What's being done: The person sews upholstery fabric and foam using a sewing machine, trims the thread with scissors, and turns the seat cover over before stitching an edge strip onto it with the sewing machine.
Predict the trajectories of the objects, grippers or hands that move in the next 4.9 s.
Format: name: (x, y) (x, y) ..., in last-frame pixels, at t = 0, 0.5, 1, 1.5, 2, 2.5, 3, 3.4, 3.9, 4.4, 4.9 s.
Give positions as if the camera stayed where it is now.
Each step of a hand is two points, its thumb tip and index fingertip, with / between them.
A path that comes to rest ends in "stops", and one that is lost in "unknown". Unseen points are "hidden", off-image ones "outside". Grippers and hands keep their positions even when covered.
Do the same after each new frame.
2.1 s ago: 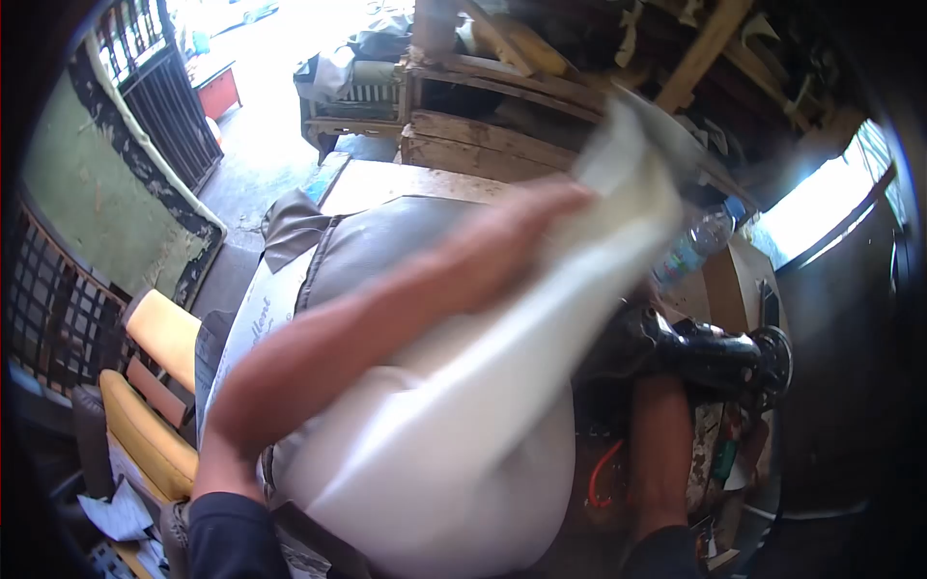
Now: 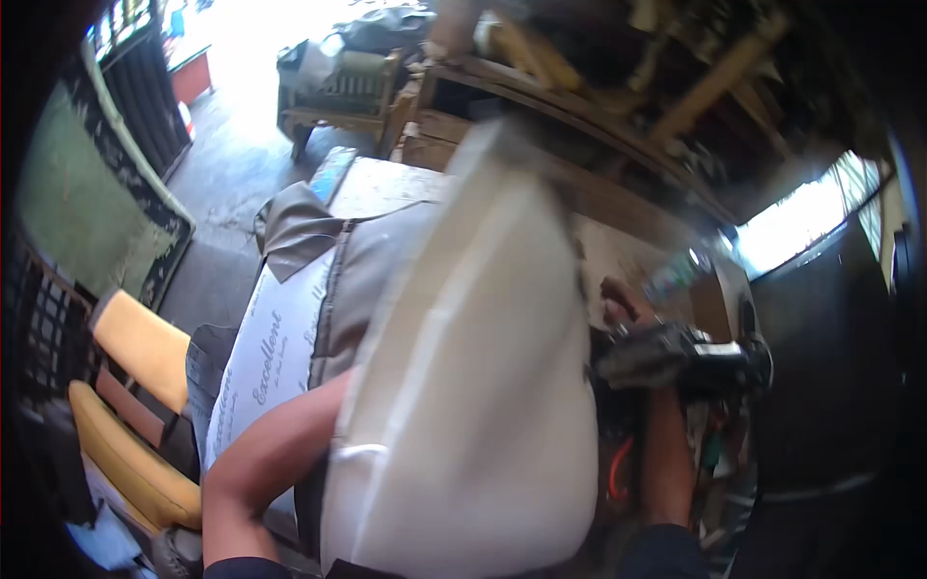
brown seat cover with white foam: (442, 369) (517, 479) (565, 534) (548, 543) (558, 539) (554, 498) (541, 450) (498, 416) (505, 400) (491, 379) (491, 364)
left hand: (464, 347)/(469, 325) (349, 560)/(312, 524) outside outside outside (585, 496)/(601, 451) (586, 499)/(590, 452) (585, 500)/(585, 451) (586, 491)/(587, 441) (584, 469)/(584, 419) (583, 456)/(585, 409)

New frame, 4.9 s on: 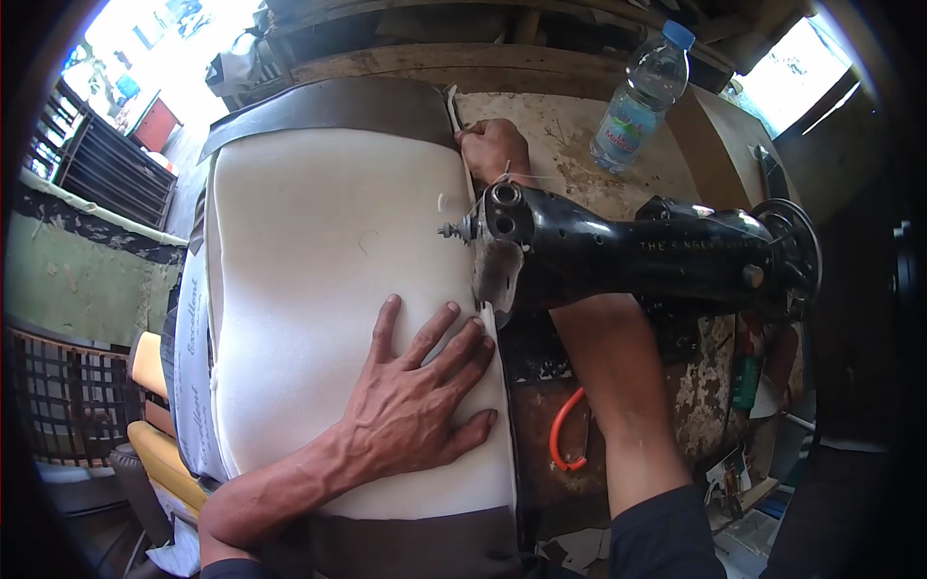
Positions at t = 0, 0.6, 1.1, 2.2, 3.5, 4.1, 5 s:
brown seat cover with white foam: (350, 304) (349, 286) (354, 268) (315, 330) (359, 414) (355, 328) (348, 299)
left hand: (484, 416)/(483, 346) (482, 389)/(478, 324) (479, 377)/(474, 337) (148, 360)/(154, 367) (429, 563)/(449, 558) (473, 417)/(480, 351) (470, 418)/(480, 347)
right hand: (459, 137)/(464, 141) (456, 121)/(463, 129) (459, 116)/(463, 121) (474, 570)/(474, 503) (461, 539)/(438, 525) (477, 553)/(483, 559) (506, 192)/(486, 189)

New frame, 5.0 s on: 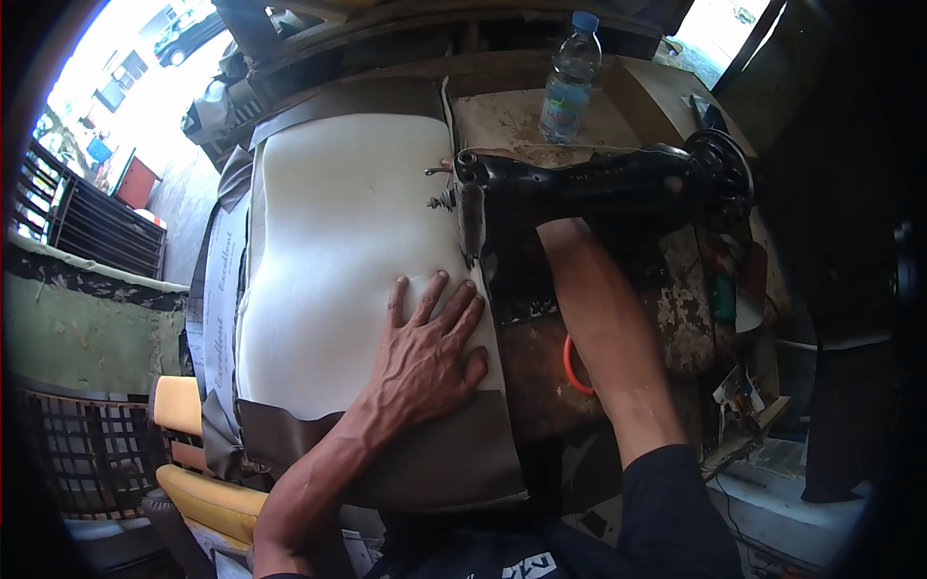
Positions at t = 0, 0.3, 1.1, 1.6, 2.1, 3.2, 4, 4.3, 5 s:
brown seat cover with white foam: (362, 275) (363, 276) (361, 250) (356, 244) (352, 231) (384, 255) (366, 248) (370, 253) (358, 252)
left hand: (476, 353)/(473, 294) (477, 354)/(474, 293) (465, 325)/(471, 289) (464, 302)/(470, 286) (464, 289)/(462, 280) (481, 381)/(485, 325) (492, 391)/(483, 313) (490, 382)/(480, 313) (495, 398)/(487, 320)
right hand: (472, 173)/(456, 175) (486, 177)/(456, 172) (443, 155)/(445, 169) (436, 139)/(445, 151) (431, 137)/(440, 147) (525, 425)/(514, 398) (529, 431)/(508, 407) (521, 420)/(509, 397) (527, 433)/(514, 417)

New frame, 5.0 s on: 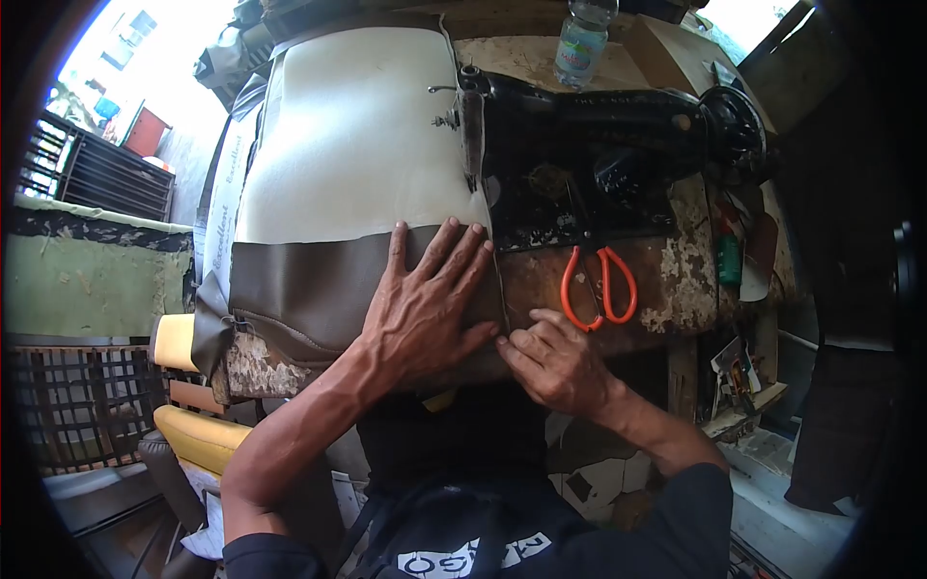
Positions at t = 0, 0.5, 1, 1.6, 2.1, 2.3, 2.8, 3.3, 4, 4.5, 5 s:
brown seat cover with white foam: (359, 166) (361, 162) (356, 155) (366, 146) (360, 131) (356, 131) (353, 127) (351, 124) (349, 117) (351, 113) (348, 106)
left hand: (487, 325)/(485, 241) (486, 323)/(486, 243) (486, 325)/(483, 244) (485, 318)/(483, 237) (481, 296)/(479, 215) (481, 291)/(475, 206) (477, 287)/(476, 201) (476, 281)/(476, 196) (474, 271)/(475, 191) (478, 264)/(485, 190) (475, 258)/(485, 200)
right hand: (518, 366)/(505, 346) (513, 169)/(505, 154) (464, 116)/(455, 113) (485, 101)/(468, 104) (447, 85)/(458, 90) (444, 89)/(456, 98) (441, 85)/(452, 96) (444, 85)/(453, 90) (441, 76)/(449, 81) (438, 76)/(446, 82) (437, 67)/(447, 73)

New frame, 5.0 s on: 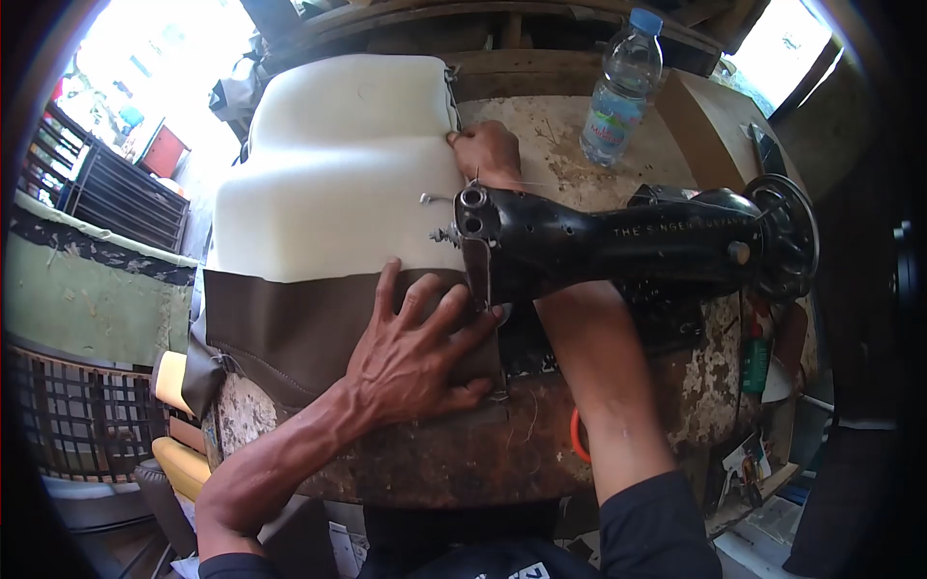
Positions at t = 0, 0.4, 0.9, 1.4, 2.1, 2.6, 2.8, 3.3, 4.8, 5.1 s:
brown seat cover with white foam: (340, 188) (341, 183) (343, 180) (342, 175) (343, 166) (345, 163) (346, 161) (345, 156) (342, 146) (335, 147)
left hand: (479, 386)/(494, 321) (478, 390)/(500, 354) (470, 390)/(496, 357) (463, 382)/(492, 354) (443, 365)/(483, 341) (439, 357)/(473, 340) (438, 354)/(471, 337) (432, 343)/(470, 324) (432, 312)/(460, 295) (441, 317)/(463, 299)
right hand: (447, 135)/(459, 140) (448, 130)/(459, 135) (446, 126)/(458, 136) (447, 124)/(457, 128) (448, 117)/(454, 124) (451, 118)/(454, 123) (449, 115)/(451, 121) (449, 108)/(453, 112) (439, 96)/(447, 97) (450, 116)/(459, 113)

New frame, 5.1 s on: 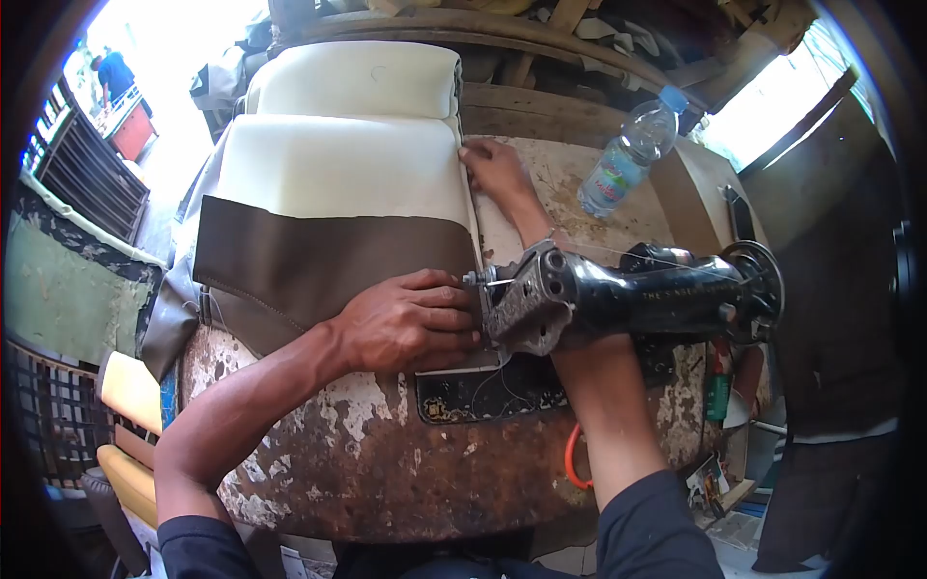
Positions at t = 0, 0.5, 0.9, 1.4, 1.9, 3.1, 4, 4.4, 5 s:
brown seat cover with white foam: (345, 162) (341, 166) (340, 162) (339, 159) (340, 151) (305, 147) (121, 224) (233, 493) outside
orange-handled scissors: (575, 455) (575, 455) (575, 455) (575, 455) (575, 455) (377, 440) (562, 465) (602, 473) (602, 473)
left hand: (449, 355)/(474, 339) (458, 354)/(474, 338) (458, 348)/(474, 331) (459, 343)/(474, 326) (458, 325)/(472, 307) (314, 251)/(339, 219) (71, 409)/(40, 396) outside unknown
right hand: (459, 148)/(464, 146) (512, 258)/(500, 250) (527, 291)/(519, 268) (524, 277)/(517, 256) (556, 262)/(505, 258) (388, 439)/(360, 407) (549, 483)/(582, 450) (389, 571)/(414, 526) outside/(372, 529)

